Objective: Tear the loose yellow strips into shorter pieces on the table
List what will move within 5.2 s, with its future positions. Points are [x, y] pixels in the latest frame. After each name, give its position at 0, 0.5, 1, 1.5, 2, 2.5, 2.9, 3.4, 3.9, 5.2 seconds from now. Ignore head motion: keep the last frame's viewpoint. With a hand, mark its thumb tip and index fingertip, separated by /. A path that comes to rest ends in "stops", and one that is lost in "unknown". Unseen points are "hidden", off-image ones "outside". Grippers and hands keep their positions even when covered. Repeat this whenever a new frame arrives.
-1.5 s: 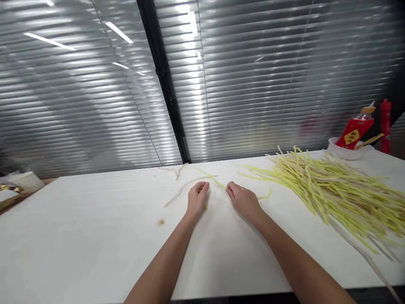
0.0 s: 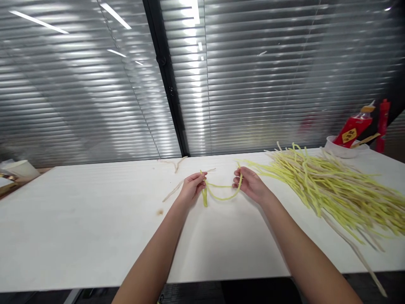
long yellow strip: [224, 198] [230, 212] [223, 197] [215, 185] [213, 183] [210, 184] [207, 182] [206, 183] stops
left hand: [206, 175]/[206, 174] [218, 185]/[218, 180] [213, 178]/[213, 179] [206, 174]/[206, 175] [203, 173]/[204, 172] [199, 171]/[199, 171] [196, 170]/[196, 171] [195, 170]/[194, 171] [193, 169]/[193, 170] [197, 171]/[198, 170]
right hand: [242, 169]/[239, 172] [219, 184]/[218, 185] [217, 187]/[217, 183] [216, 196]/[219, 182] [219, 188]/[219, 189] [216, 192]/[217, 186] [218, 192]/[216, 188] [217, 193]/[214, 196] [217, 191]/[214, 194] [213, 202]/[211, 185]

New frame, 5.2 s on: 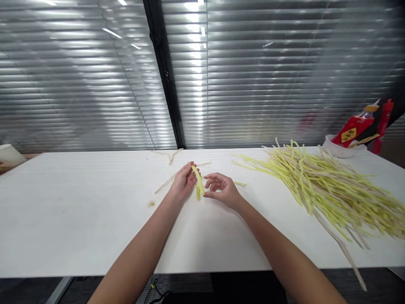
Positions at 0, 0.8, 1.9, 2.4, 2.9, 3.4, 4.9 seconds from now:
long yellow strip: [199, 178] [204, 180] [207, 175] [207, 176] [207, 178] [205, 177] [203, 180]
left hand: [191, 164]/[192, 163] [203, 170]/[205, 170] [204, 171]/[209, 170] [206, 173]/[210, 172] [203, 170]/[205, 172] [203, 169]/[203, 169] [201, 168]/[201, 171]
right hand: [205, 196]/[204, 179] [203, 194]/[201, 191] [209, 183]/[210, 186] [209, 184]/[210, 188] [211, 177]/[207, 181] [208, 181]/[208, 179] [205, 182]/[206, 184]

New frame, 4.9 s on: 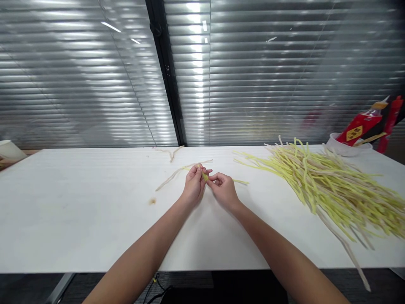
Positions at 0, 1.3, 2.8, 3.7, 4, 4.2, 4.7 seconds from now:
long yellow strip: [205, 177] [205, 179] [192, 180] [201, 182] [206, 184] [207, 181] [208, 181]
short folded yellow strip: [201, 193] [201, 193] [201, 193] [204, 183] [209, 183] [210, 180] [210, 180]
left hand: [203, 166]/[202, 169] [202, 167]/[198, 167] [197, 168]/[197, 168] [204, 187]/[199, 187] [205, 184]/[206, 186] [207, 183]/[208, 187] [207, 182]/[206, 190]
right hand: [207, 180]/[208, 181] [204, 180]/[204, 184] [213, 172]/[212, 181] [212, 178]/[211, 181] [211, 185]/[207, 180] [210, 184]/[207, 185] [213, 182]/[211, 185]

